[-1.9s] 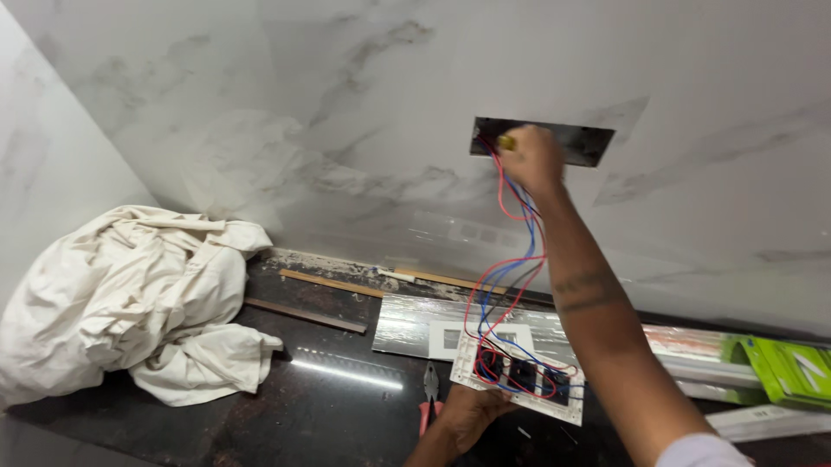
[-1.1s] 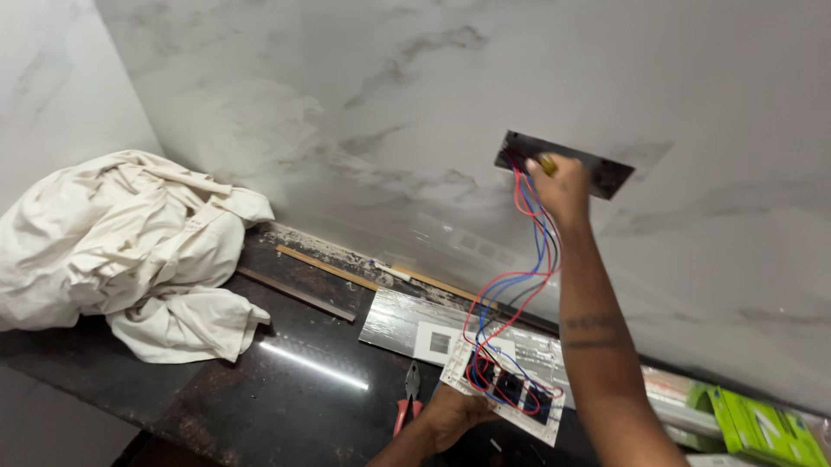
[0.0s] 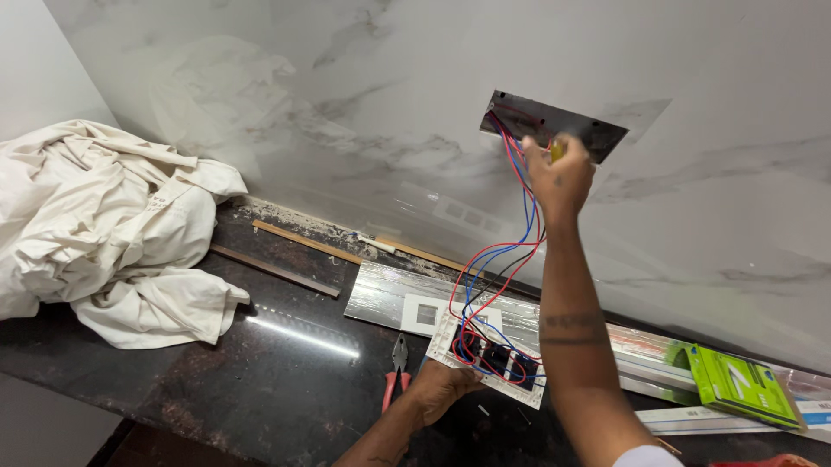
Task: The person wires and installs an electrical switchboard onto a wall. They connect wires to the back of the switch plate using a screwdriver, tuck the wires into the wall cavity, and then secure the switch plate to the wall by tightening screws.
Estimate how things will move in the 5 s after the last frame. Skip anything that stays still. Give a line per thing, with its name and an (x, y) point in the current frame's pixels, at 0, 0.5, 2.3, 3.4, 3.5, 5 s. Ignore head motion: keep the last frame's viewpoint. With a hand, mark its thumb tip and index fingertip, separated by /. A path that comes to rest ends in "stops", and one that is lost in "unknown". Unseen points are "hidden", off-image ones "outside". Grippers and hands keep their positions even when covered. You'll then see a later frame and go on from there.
white switch plate with red and blue wires: (490, 358) (487, 363) (486, 357) (504, 353) (506, 352) (502, 343)
yellow screwdriver: (556, 150) (572, 153) (563, 181) (498, 437) (514, 433) (535, 412)
left hand: (475, 377)/(477, 352) (474, 381)/(477, 354) (468, 378)/(471, 351) (484, 368)/(490, 350) stops
right hand: (524, 142)/(546, 145) (541, 156)/(552, 150) (544, 179)/(557, 185) (489, 427)/(493, 429) (500, 425)/(514, 421) (520, 404)/(543, 402)

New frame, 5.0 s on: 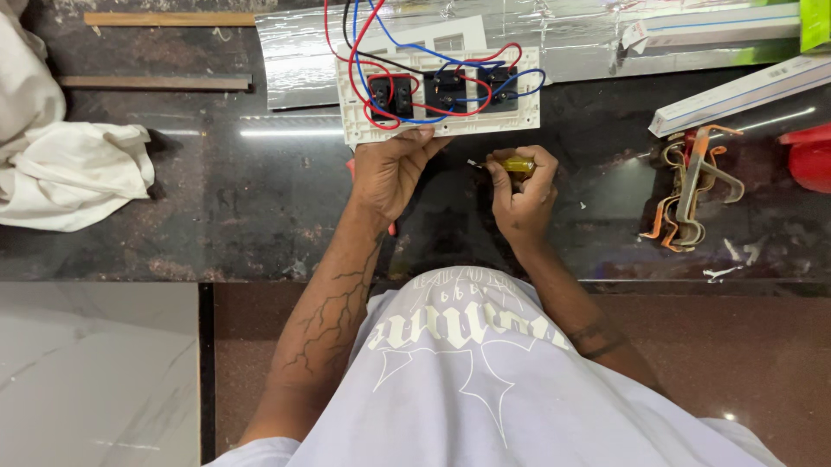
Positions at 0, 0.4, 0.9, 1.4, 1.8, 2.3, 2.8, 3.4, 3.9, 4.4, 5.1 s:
white switch plate with red and blue wires: (441, 93) (440, 96) (434, 100) (437, 96) (437, 95) (444, 100) (445, 102) (447, 99) (454, 110) (463, 116) (462, 114)
yellow screwdriver: (512, 165) (509, 164) (495, 166) (553, 161) (507, 163) (540, 165) (532, 141) (508, 153) (483, 161) (493, 131) (490, 139)
small white plastic piece: (473, 163) (473, 163) (472, 171) (484, 154) (443, 161) (464, 194) stops
left hand: (424, 132)/(424, 112) (423, 131)/(422, 111) (422, 136)/(420, 118) (422, 134)/(421, 119) (426, 131)/(425, 114) (426, 136)/(426, 116) (432, 139)/(432, 110) (426, 136)/(431, 116) (431, 145)/(438, 125) (435, 150)/(437, 117) (438, 147)/(447, 131)
right hand: (492, 162)/(520, 150) (491, 162)/(515, 148) (479, 167)/(496, 151) (537, 159)/(589, 143) (488, 161)/(529, 148) (526, 163)/(581, 140) (512, 140)/(564, 139) (498, 157)/(539, 161) (472, 170)/(512, 169) (481, 134)/(519, 132) (479, 143)/(512, 139)

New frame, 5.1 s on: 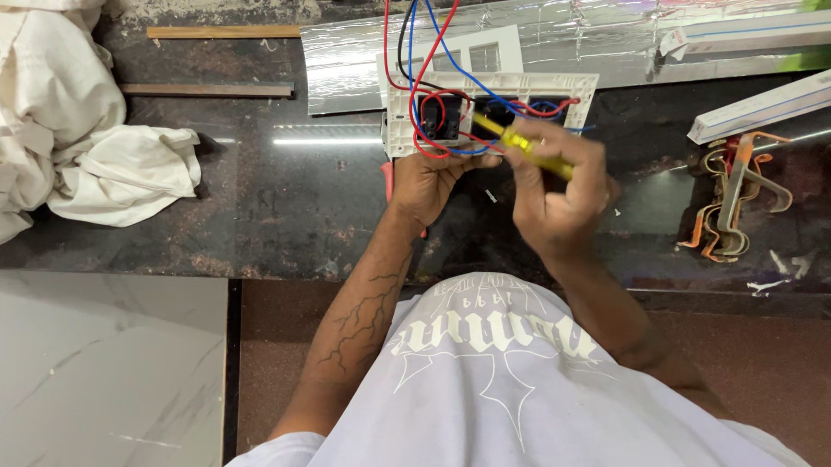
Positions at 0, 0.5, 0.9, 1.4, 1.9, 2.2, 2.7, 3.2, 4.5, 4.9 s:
white switch plate with red and blue wires: (491, 115) (497, 125) (445, 150) (427, 161) (416, 114) (405, 94) (437, 104) (434, 109) (427, 97) (434, 97)
yellow screwdriver: (523, 145) (627, 154) (556, 183) (476, 213) (443, 179) (517, 153) (534, 151) (535, 146) (529, 131) (537, 121)
left hand: (464, 149)/(474, 133) (461, 157)/(468, 132) (399, 110)/(395, 111) (406, 122)/(443, 94) (299, 137)/(374, 104) (287, 76)/(354, 75) (324, 87)/(384, 77) (353, 125)/(395, 101) (350, 111)/(379, 91) (360, 111)/(391, 97)
right hand: (511, 149)/(547, 146) (627, 150)/(704, 129) (554, 165)/(562, 122) (453, 206)/(454, 206) (409, 169)/(413, 173) (493, 128)/(497, 135) (526, 107)/(518, 117) (518, 107)/(515, 119) (517, 128)/(555, 115) (531, 121)/(573, 105)

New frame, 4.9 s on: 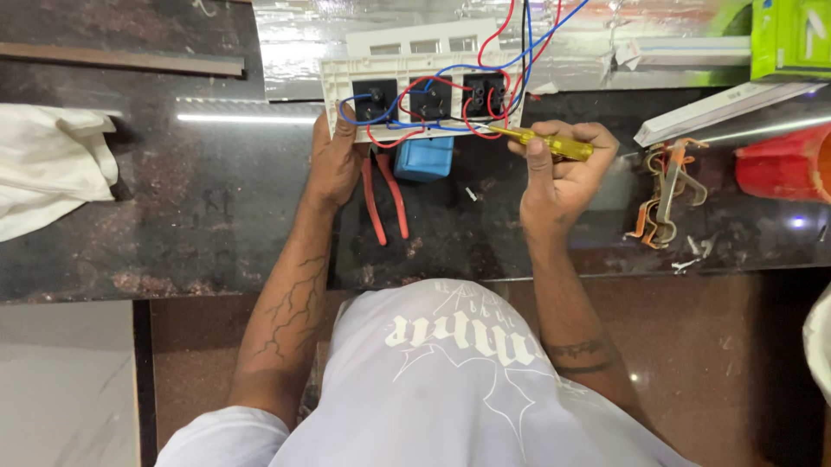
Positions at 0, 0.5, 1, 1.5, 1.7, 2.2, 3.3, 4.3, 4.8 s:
white switch plate with red and blue wires: (426, 99) (428, 102) (431, 103) (433, 101) (433, 99) (430, 98) (428, 90) (409, 95) (397, 90)
yellow screwdriver: (541, 140) (555, 122) (556, 130) (550, 135) (546, 129) (534, 125) (524, 111) (486, 116) (504, 139)
left hand: (344, 107)/(373, 92) (347, 119)/(372, 101) (355, 111)/(380, 96) (355, 109)/(377, 91) (353, 108)/(374, 89) (349, 108)/(374, 90) (349, 102)/(381, 87) (335, 103)/(366, 86) (321, 110)/(353, 89)
right hand: (537, 140)/(575, 128) (552, 123)/(594, 112) (551, 130)/(593, 118) (548, 135)/(597, 121) (539, 127)/(588, 116) (531, 124)/(570, 108) (523, 111)/(561, 100) (477, 115)/(505, 96) (493, 138)/(528, 119)

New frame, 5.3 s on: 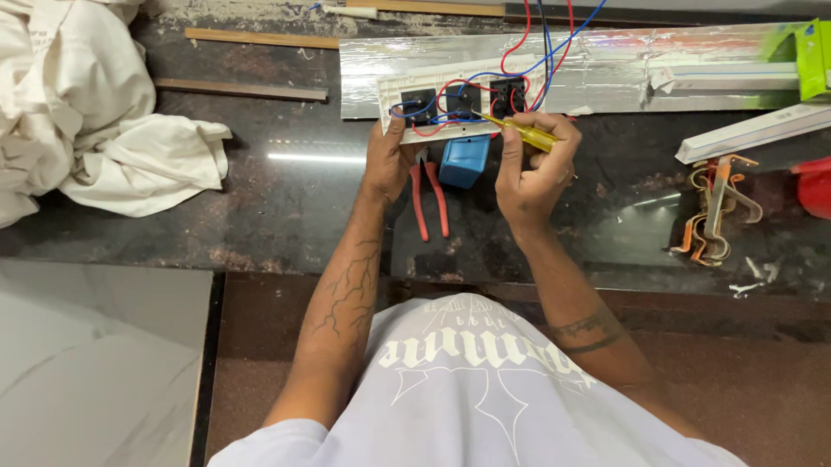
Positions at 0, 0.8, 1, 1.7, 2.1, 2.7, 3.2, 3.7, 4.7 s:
yellow screwdriver: (522, 131) (495, 116) (491, 114) (494, 160) (533, 139) (519, 151) (471, 200) (505, 165) (580, 114)
right hand: (511, 129)/(538, 117) (487, 117)/(494, 98) (483, 116)/(490, 97) (486, 158)/(508, 148) (525, 136)/(554, 127) (512, 147)/(536, 143) (459, 193)/(468, 193) (498, 162)/(516, 164) (570, 109)/(589, 109)

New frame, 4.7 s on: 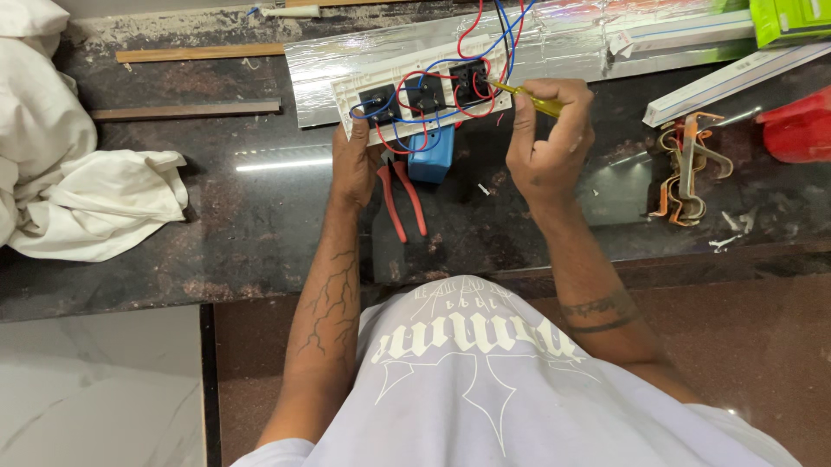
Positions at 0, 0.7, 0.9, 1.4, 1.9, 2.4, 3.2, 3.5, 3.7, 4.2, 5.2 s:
yellow screwdriver: (532, 99) (527, 95) (525, 96) (515, 104) (513, 101) (499, 100) (511, 98) (505, 91) (496, 88) (495, 81) (501, 99)
right hand: (521, 94)/(540, 92) (514, 91)/(530, 83) (512, 92)/(531, 83) (503, 103)/(525, 92) (499, 97)/(525, 84) (485, 96)/(503, 86) (497, 93)/(528, 80) (487, 84)/(514, 67) (480, 84)/(505, 65) (476, 74)/(507, 66) (482, 95)/(522, 79)

